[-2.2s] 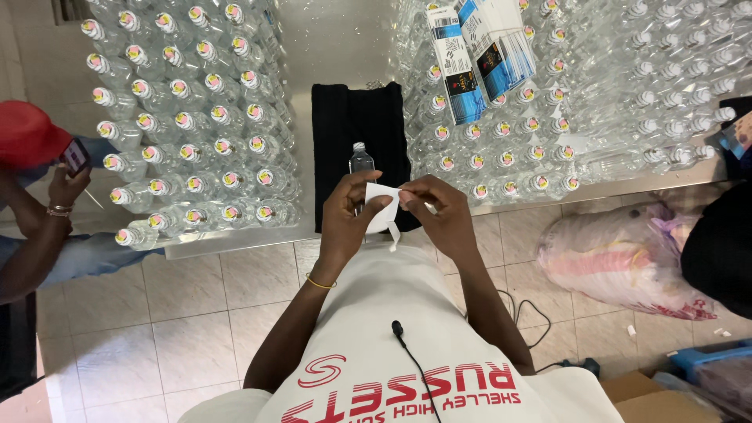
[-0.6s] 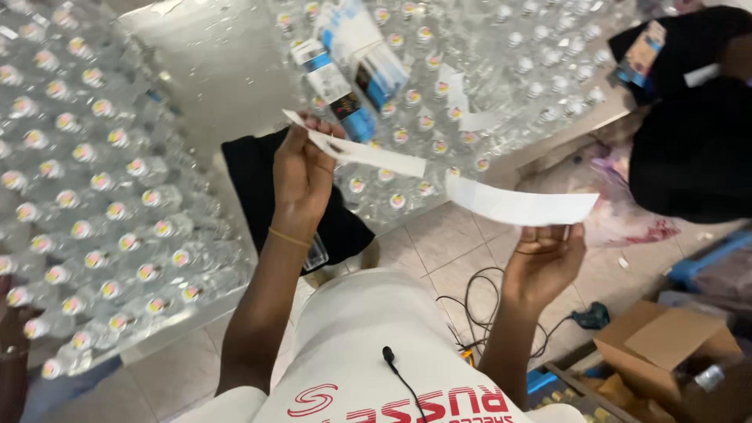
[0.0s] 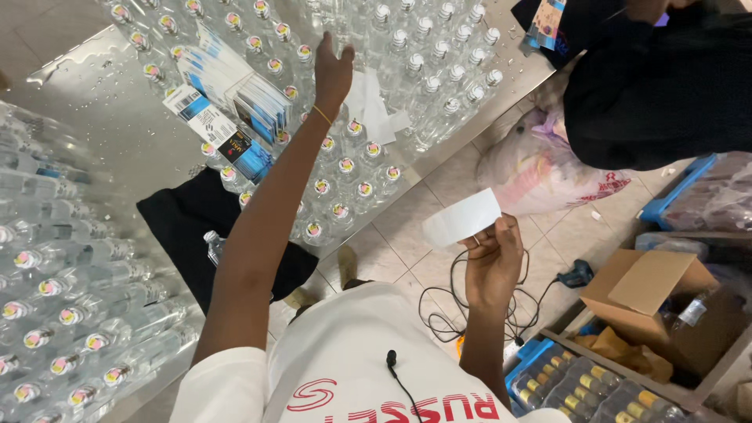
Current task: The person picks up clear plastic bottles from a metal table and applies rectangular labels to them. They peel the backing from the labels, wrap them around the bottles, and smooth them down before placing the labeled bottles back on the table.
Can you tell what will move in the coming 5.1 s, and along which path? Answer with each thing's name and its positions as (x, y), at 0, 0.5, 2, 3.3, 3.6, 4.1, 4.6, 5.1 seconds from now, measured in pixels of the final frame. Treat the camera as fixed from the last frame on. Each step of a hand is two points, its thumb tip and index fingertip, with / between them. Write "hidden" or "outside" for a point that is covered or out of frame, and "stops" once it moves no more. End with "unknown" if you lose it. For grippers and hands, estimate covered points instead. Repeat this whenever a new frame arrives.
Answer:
clear plastic bottle: (217, 249) (217, 249) (217, 249) (217, 249) (223, 276) (209, 303) (215, 303) (228, 316)
blue, black and white label: (462, 219) (286, 250) (241, 301) (241, 298) (240, 293) (250, 307) (271, 287) (267, 315)
left hand: (349, 44)/(325, 31) (314, 267)/(289, 233) (242, 302)/(246, 309) (249, 296)/(248, 297) (242, 299)/(245, 296) (209, 282)/(180, 264) (224, 279)/(199, 282) (241, 296)/(203, 292)
right hand: (500, 223)/(498, 230) (339, 223)/(337, 221) (270, 284)/(279, 288) (247, 297)/(260, 286) (239, 303)/(267, 271) (275, 331)/(274, 286) (262, 328)/(261, 287) (263, 339)/(257, 287)

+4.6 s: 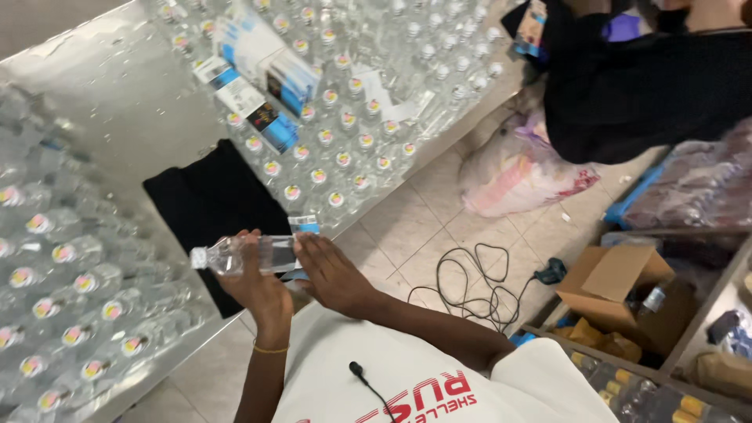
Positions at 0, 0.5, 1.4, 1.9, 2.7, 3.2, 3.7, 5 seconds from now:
clear plastic bottle: (249, 255) (265, 263) (265, 226) (186, 204) outside outside outside outside
blue, black and white label: (302, 241) (300, 265) (228, 256) (149, 232) outside outside outside outside
left hand: (253, 237)/(225, 241) (279, 245)/(239, 242) (260, 258)/(202, 253) (217, 259)/(147, 255) (263, 289)/(272, 275) (264, 290)/(269, 278) (270, 271)/(273, 258) (199, 233)/(177, 233)
right hand: (290, 284)/(291, 243) (296, 291)/(284, 246) (252, 280)/(237, 214) (194, 243)/(189, 187) (6, 74)/outside outside (118, 62)/(99, 39) (313, 181)/(303, 168)

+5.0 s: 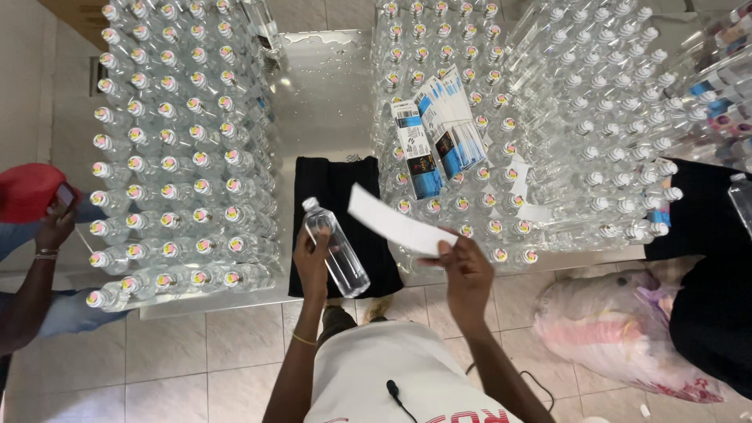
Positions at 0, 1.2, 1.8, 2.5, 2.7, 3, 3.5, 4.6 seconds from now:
blue, black and white label: (399, 226) (352, 238) (356, 250) (376, 256) (367, 244) (364, 262) (405, 263) (603, 298)
white label backing strip: (399, 226) (342, 240) (346, 252) (371, 259) (363, 248) (360, 266) (408, 267) (591, 222)
left hand: (327, 227)/(309, 216) (335, 243)/(332, 233) (345, 247)/(345, 239) (362, 261)/(363, 251) (333, 246)/(336, 239) (350, 251)/(351, 236) (377, 279)/(381, 268) (581, 197)/(582, 205)
right hand: (446, 247)/(443, 231) (353, 261)/(359, 238) (351, 260)/(352, 238) (387, 252)/(388, 253) (402, 261)/(403, 250) (430, 258)/(432, 246) (431, 255)/(428, 252) (623, 332)/(625, 327)

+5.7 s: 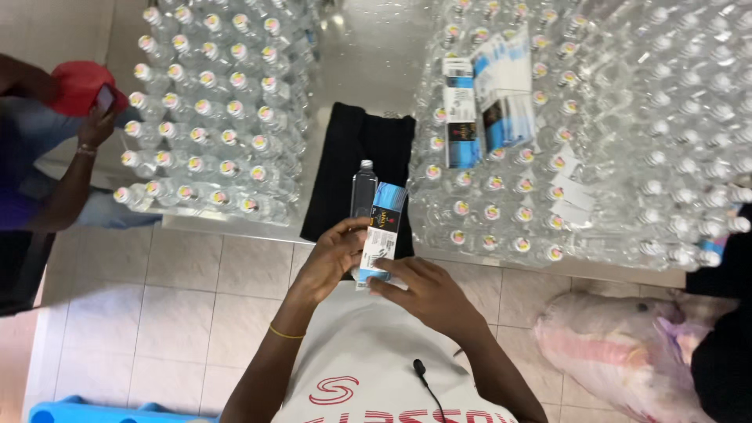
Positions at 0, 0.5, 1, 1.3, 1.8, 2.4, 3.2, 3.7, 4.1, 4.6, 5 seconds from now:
clear plastic bottle: (364, 197) (364, 197) (364, 197) (364, 197) (364, 197) (364, 197) (342, 208) (348, 213) (382, 183) (350, 165) (361, 30)
blue, black and white label: (382, 231) (349, 206) (361, 217) (364, 226) (363, 228) (361, 227) (370, 234) (370, 242) (366, 204) (338, 178) (353, 40)
left hand: (365, 237)/(371, 219) (337, 202)/(339, 199) (347, 217)/(355, 221) (355, 227)/(349, 226) (353, 231)/(346, 222) (353, 227)/(349, 225) (347, 206)/(335, 184) (370, 211)/(342, 194) (341, 219)/(323, 186) (346, 187)/(332, 158) (354, 241)/(337, 200)
right hand: (384, 285)/(375, 280) (393, 240)/(398, 217) (375, 218)/(374, 225) (371, 220)/(371, 231) (372, 225)/(373, 237) (368, 221)/(368, 233) (362, 254)/(385, 221) (358, 244)/(375, 205) (354, 209)/(372, 178) (321, 187)/(339, 153) (338, 38)/(371, 17)

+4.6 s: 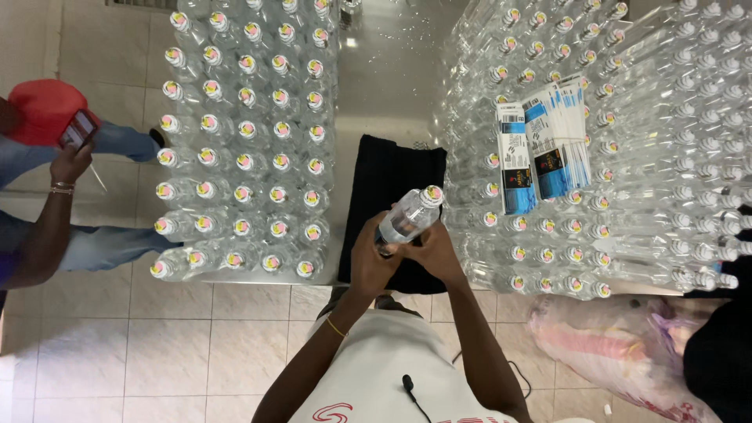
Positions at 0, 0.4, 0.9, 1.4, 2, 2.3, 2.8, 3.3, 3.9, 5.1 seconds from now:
clear plastic bottle: (408, 219) (390, 63) outside (365, 19) stops
blue, black and white label: (395, 231) (383, 75) (364, 13) (358, 19) stops
clear plastic bottle: hidden hidden hidden hidden (436, 238) (406, 247) (417, 248) stops
blue, black and white label: hidden hidden hidden hidden (526, 154) (538, 174) (525, 171) (483, 236) (453, 285) (472, 296)
white label backing strip: hidden hidden hidden hidden hidden hidden hidden (488, 241) (456, 289) (475, 299)
left hand: (406, 242)/(387, 210) (401, 286)/(376, 242) (403, 283)/(392, 250) (460, 256)/(457, 217) (436, 224)/(411, 215) (415, 222)/(395, 220) (422, 241)/(402, 225) (443, 257)/(447, 230) (434, 280)/(433, 276) (459, 282)/(459, 276)
right hand: (386, 247)/(398, 208) (370, 74)/(403, 52) (349, 21)/outside (459, 267)/(466, 248) (522, 217)/(515, 204) (557, 225)/(559, 217) (532, 215)/(531, 211) (522, 276)/(531, 271) (445, 307)/(464, 289) (476, 300)/(490, 269)

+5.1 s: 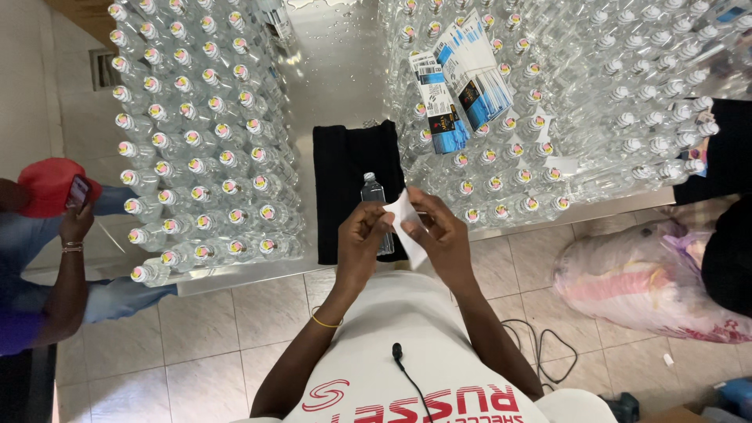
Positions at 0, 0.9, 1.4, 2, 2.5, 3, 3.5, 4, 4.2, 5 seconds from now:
blue, black and white label: (407, 226) (397, 214) (389, 234) (396, 228) (390, 227) (410, 213) (444, 217) (730, 296) (693, 254) (388, 194)
white label backing strip: (407, 226) (398, 214) (392, 235) (399, 230) (390, 230) (406, 218) (423, 225) (558, 119) (542, 133) (542, 133)
left hand: (389, 214)/(390, 210) (381, 219)/(379, 213) (374, 225)/(375, 216) (383, 218)/(384, 211) (391, 213)/(377, 189) (398, 233)/(399, 210) (427, 205)/(445, 201) (557, 69)/(567, 68) (621, 104)/(596, 76) (366, 229)/(375, 208)
right hand: (403, 223)/(411, 193) (389, 234)/(392, 214) (378, 233)/(378, 212) (403, 218)/(402, 213) (420, 218)/(420, 195) (422, 212)/(417, 209) (453, 228)/(448, 220) (749, 335)/outside (700, 277)/(698, 269) (407, 257)/(393, 247)

